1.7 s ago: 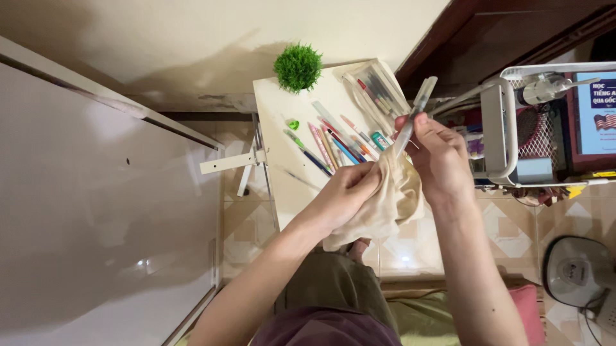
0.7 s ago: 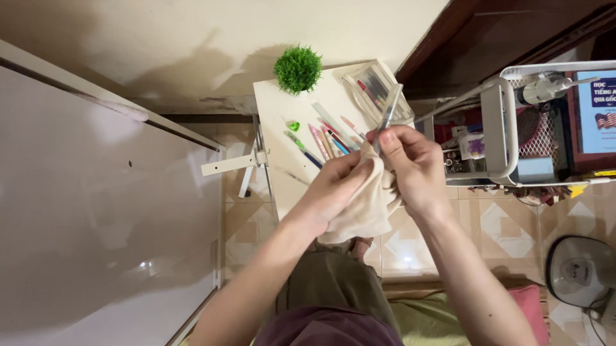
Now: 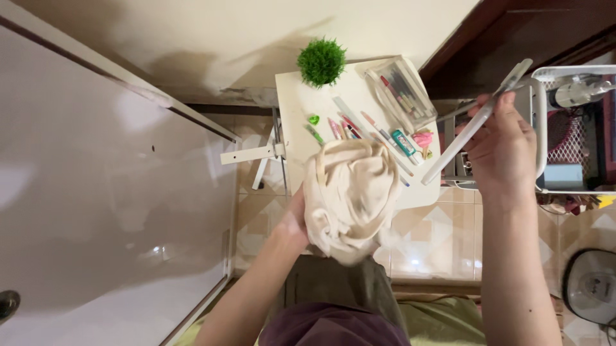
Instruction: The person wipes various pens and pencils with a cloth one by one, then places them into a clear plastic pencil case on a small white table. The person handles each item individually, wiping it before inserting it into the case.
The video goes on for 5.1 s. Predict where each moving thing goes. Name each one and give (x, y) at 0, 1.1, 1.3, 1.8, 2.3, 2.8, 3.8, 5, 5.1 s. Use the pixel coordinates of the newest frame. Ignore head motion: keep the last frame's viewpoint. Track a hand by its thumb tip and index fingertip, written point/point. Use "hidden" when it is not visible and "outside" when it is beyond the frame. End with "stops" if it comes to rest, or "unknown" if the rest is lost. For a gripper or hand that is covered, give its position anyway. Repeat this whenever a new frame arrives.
cream cloth: (350, 199) (309, 170) (324, 160) (307, 145) (316, 148) (333, 153) (340, 175) (343, 196) (347, 197)
frosted pen with grey grip: (476, 122) (344, 167) (342, 164) (334, 174) (327, 156) (323, 136) (329, 137) (372, 120) (373, 120)
left hand: (326, 162)/(352, 162) (295, 143)/(320, 145) (317, 147)/(321, 129) (289, 129)/(296, 123) (299, 136)/(306, 129) (319, 144)/(326, 129) (334, 161)/(342, 151) (345, 189)/(356, 168) (348, 187)/(356, 175)
right hand: (509, 96)/(488, 100) (339, 156)/(342, 150) (338, 163)/(338, 157) (349, 194)/(349, 180) (366, 182)/(353, 183) (360, 187)/(358, 178) (359, 167)/(365, 154) (381, 115)/(376, 113) (384, 113)/(379, 109)

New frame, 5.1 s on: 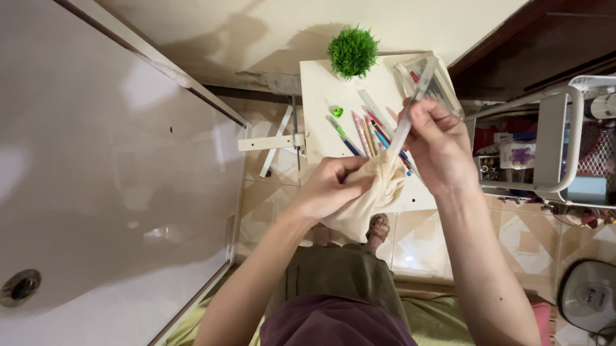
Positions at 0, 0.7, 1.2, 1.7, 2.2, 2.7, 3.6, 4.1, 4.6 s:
cream cloth: (369, 195) (280, 160) (249, 174) (245, 172) (247, 174) (247, 176) (245, 177) (269, 167) (371, 138)
frosted pen with grey grip: (406, 117) (403, 165) (327, 173) (333, 175) stops
clear pen with green grip: (343, 134) (343, 134) (343, 134) (343, 134) (343, 134) (343, 134) (351, 122) (396, 124) (447, 143)
left hand: (371, 185)/(379, 173) (261, 148)/(279, 137) (216, 164)/(237, 151) (214, 162)/(235, 148) (214, 164)/(233, 152) (215, 162)/(237, 151) (212, 165)/(234, 153) (238, 156)/(258, 146) (352, 121)/(368, 117)
right hand: (418, 111)/(414, 107) (401, 148)/(390, 143) (326, 176)/(323, 170) (327, 177)/(324, 169) (327, 176)/(326, 168) (385, 153)/(387, 149) (356, 152)/(358, 149) (405, 168)/(397, 152) (422, 192)/(415, 171)

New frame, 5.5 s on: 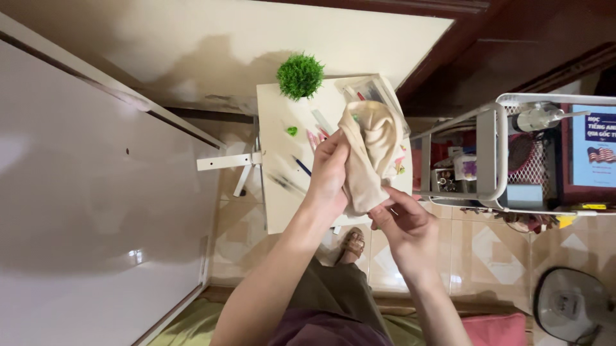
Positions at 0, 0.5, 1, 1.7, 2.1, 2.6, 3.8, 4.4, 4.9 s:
cream cloth: (371, 154) (386, 160) (390, 165) (402, 158) (397, 160) (405, 165) (410, 192) (404, 181) (405, 193)
clear pen with green grip: (373, 166) (393, 172) (446, 159) (411, 177) (415, 175) (421, 163) (421, 184) (426, 150) (439, 151)
left hand: (347, 134)/(362, 131) (362, 141)/(380, 139) (352, 144)/(385, 132) (379, 137)/(396, 135) (379, 139)/(392, 135) (395, 147)/(404, 141) (417, 166)/(429, 171) (413, 151)/(418, 167) (417, 165)/(426, 173)
right hand: (375, 210)/(379, 189) (414, 213)/(405, 196) (457, 195)/(442, 179) (427, 209)/(422, 195) (435, 204)/(422, 197) (437, 196)/(427, 186) (431, 140)/(425, 139) (435, 130)/(427, 129) (451, 135)/(441, 120)

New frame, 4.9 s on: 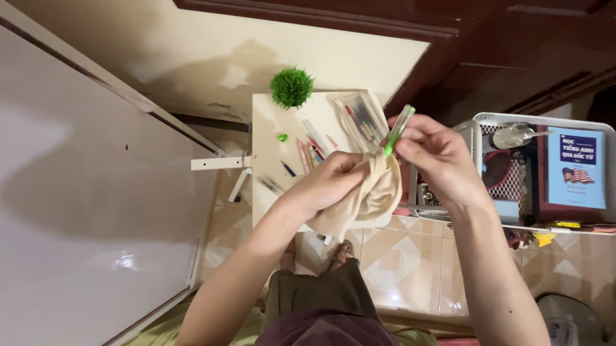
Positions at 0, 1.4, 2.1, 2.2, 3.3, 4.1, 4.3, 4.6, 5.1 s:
cream cloth: (364, 194) (481, 135) (501, 161) (496, 158) (475, 111) (478, 129) (465, 124) (433, 115) (259, 129)
clear pen with green grip: (387, 154) (593, 120) (544, 101) (541, 107) (551, 111) (571, 135) (559, 129) (516, 120) (381, 124)
left hand: (374, 168)/(385, 178) (487, 92)/(506, 79) (515, 92)/(532, 91) (508, 95)/(521, 92) (482, 51)/(499, 59) (499, 70)/(511, 70) (486, 69)/(497, 67) (444, 66)/(454, 62) (239, 101)/(245, 98)
right hand: (402, 141)/(395, 127) (590, 127)/(593, 112) (561, 130)/(568, 117) (554, 138)/(565, 123) (558, 157)/(548, 154) (564, 160)/(574, 152) (566, 158)/(573, 139) (535, 148)/(533, 133) (408, 140)/(410, 135)

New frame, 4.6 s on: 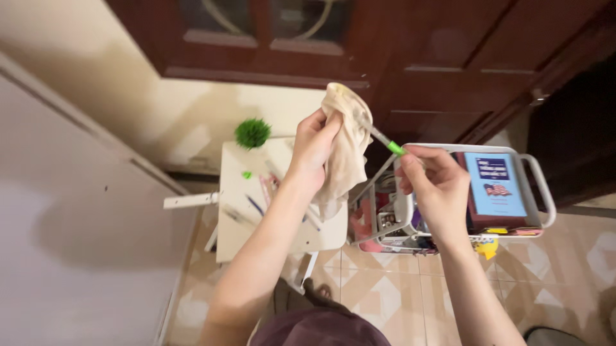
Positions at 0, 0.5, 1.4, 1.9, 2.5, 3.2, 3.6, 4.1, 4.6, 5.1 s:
cream cloth: (343, 146) (221, 172) (155, 247) (161, 259) (161, 259) (168, 256) (182, 244) (215, 219) (301, 152) (346, 125)
clear pen with green grip: (385, 140) (299, 159) (244, 210) (228, 212) (244, 200) (252, 200) stops
clear pen with orange grip: hidden (312, 205) (312, 205) (312, 205) (312, 205) (312, 205) (312, 208) (296, 193) (320, 166) (352, 130)
left hand: (341, 112)/(349, 110) (204, 151)/(210, 149) (128, 239)/(141, 233) (133, 249)/(144, 243) (135, 250)/(145, 244) (141, 247)/(151, 239) (155, 234)/(166, 227) (197, 209)/(209, 205) (285, 148)/(291, 140) (320, 111)/(336, 111)
right hand: (405, 159)/(405, 150) (339, 171)/(341, 167) (269, 227)/(271, 218) (255, 233)/(255, 226) (268, 222)/(269, 215) (271, 223)/(273, 214) (321, 216)/(323, 211) (309, 207)/(303, 208) (328, 183)/(320, 181) (365, 161)/(361, 152)

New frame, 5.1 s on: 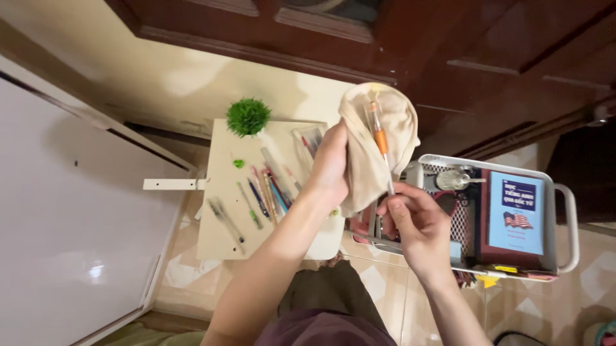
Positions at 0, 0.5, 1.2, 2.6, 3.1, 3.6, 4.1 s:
cream cloth: (377, 144) (415, 144) (421, 156) (415, 172) (415, 165) (398, 170) (377, 196)
clear pen with orange grip: (383, 152) (398, 150) (420, 148) (424, 141) (417, 136) (407, 133) (413, 166)
left hand: (347, 120)/(367, 122) (398, 117)/(411, 119) (412, 131)/(426, 131) (422, 148)/(425, 142) (410, 141)/(419, 138) (406, 136)/(414, 141) (397, 178)/(401, 180)
right hand: (394, 203)/(390, 187) (413, 205)/(407, 197) (425, 199)/(413, 194) (431, 191)/(415, 190) (437, 186)/(422, 182) (417, 184)/(405, 188) (442, 160)/(440, 147)

